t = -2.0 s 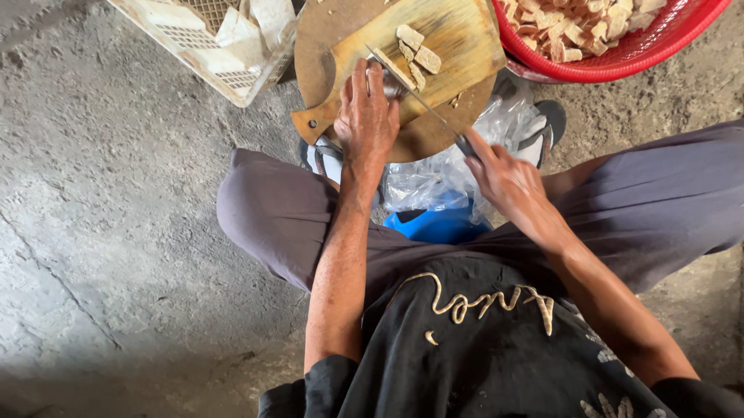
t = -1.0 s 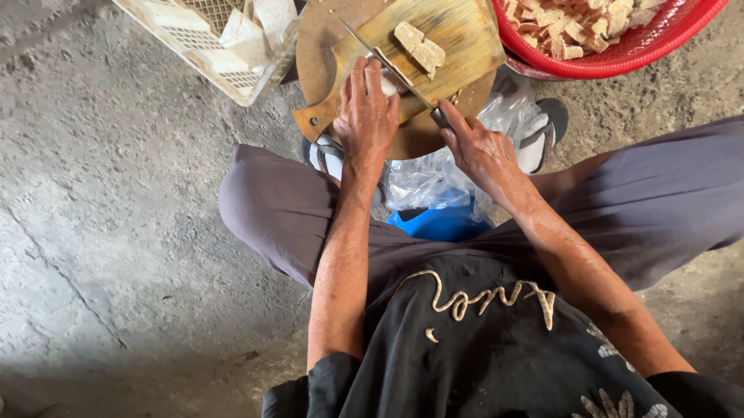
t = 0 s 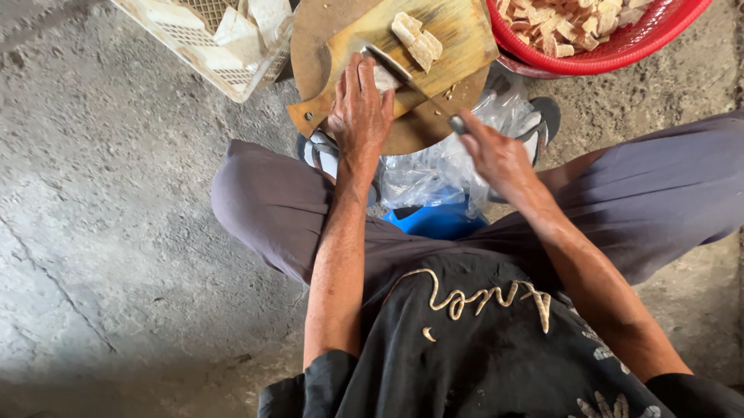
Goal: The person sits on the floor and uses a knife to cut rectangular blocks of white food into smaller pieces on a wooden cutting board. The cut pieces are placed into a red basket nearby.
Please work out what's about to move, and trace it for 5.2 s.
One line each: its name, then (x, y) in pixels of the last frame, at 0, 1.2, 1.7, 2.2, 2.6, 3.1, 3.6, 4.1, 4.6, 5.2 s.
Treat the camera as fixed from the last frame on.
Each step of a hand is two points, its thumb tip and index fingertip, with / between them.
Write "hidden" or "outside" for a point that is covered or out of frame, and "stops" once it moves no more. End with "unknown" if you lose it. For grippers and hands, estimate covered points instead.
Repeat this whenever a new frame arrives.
kitchen knife with dark handle: (418, 89) (390, 68) (425, 112) (428, 103) (423, 112) (425, 103) (405, 95) (422, 109) (415, 102) (413, 104)
left hand: (391, 94)/(368, 60) (378, 83)/(369, 59) stops
right hand: (467, 135)/(467, 107) (438, 129)/(439, 96) (465, 167)/(467, 133) (468, 151)/(469, 123) (464, 163)/(465, 131) (466, 152)/(468, 121) (446, 146)/(445, 114) (465, 159)/(466, 131) (463, 149)/(461, 121) (456, 151)/(455, 124)

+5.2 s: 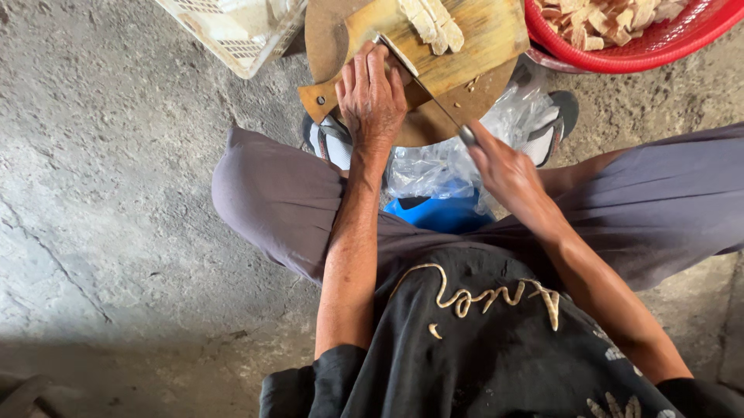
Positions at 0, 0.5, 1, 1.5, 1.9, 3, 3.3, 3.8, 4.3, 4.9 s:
kitchen knife with dark handle: (430, 94) (437, 108) (402, 68) (443, 100) (423, 104) (428, 106) (431, 74) (420, 95) stops
left hand: (392, 68)/(382, 47) (383, 72)/(379, 45) (388, 68)/(381, 50) (384, 68)/(379, 49) (379, 75)/(374, 50) (383, 70)/(379, 52) (387, 67)/(382, 55) (380, 74)/(376, 54) (377, 68)/(376, 58) (387, 76)/(381, 57)
right hand: (472, 147)/(472, 118) (481, 166)/(483, 134) (450, 131)/(452, 100) (487, 164)/(490, 135) (463, 161)/(466, 130) (472, 161)/(473, 133) (461, 132)/(464, 106) (464, 152)/(466, 125) (454, 150)/(457, 122) (455, 150)/(458, 120)

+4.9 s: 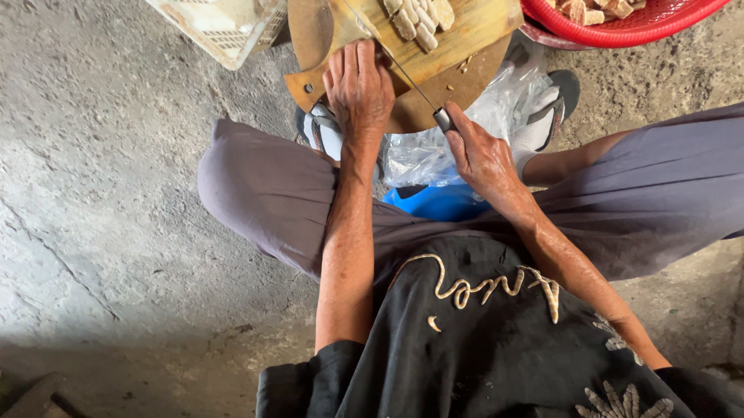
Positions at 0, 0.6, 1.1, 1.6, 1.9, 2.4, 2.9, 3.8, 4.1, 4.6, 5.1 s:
kitchen knife with dark handle: (407, 75) (442, 87) (410, 61) (412, 87) outside (480, 7) (452, 42) (460, 36) (433, 78) (422, 22) (388, 59)
wooden paddle cutting board: (423, 23) (423, 23) (423, 6) (437, 4) (439, 8) (417, 17) (390, 16) stops
rectangular white food block: hidden hidden outside outside outside outside outside outside outside (354, 17) (365, 21)
left hand: (377, 61)/(370, 41) (370, 48)/(367, 44) (334, 49)/(331, 38) (341, 44)/(337, 42) (344, 48)/(342, 46) (346, 25)/(341, 21) outside outside outside (351, 37)/(325, 20) (349, 43)/(323, 4)
right hand: (450, 136)/(451, 104) (483, 156)/(487, 122) (453, 111)/(461, 76) (466, 141)/(469, 107) (550, 94)/(572, 59) (504, 104)/(514, 75) (484, 120)/(487, 90) (487, 111)/(493, 86) (474, 137)/(480, 109) (456, 104)/(466, 73) (436, 119)/(439, 83)

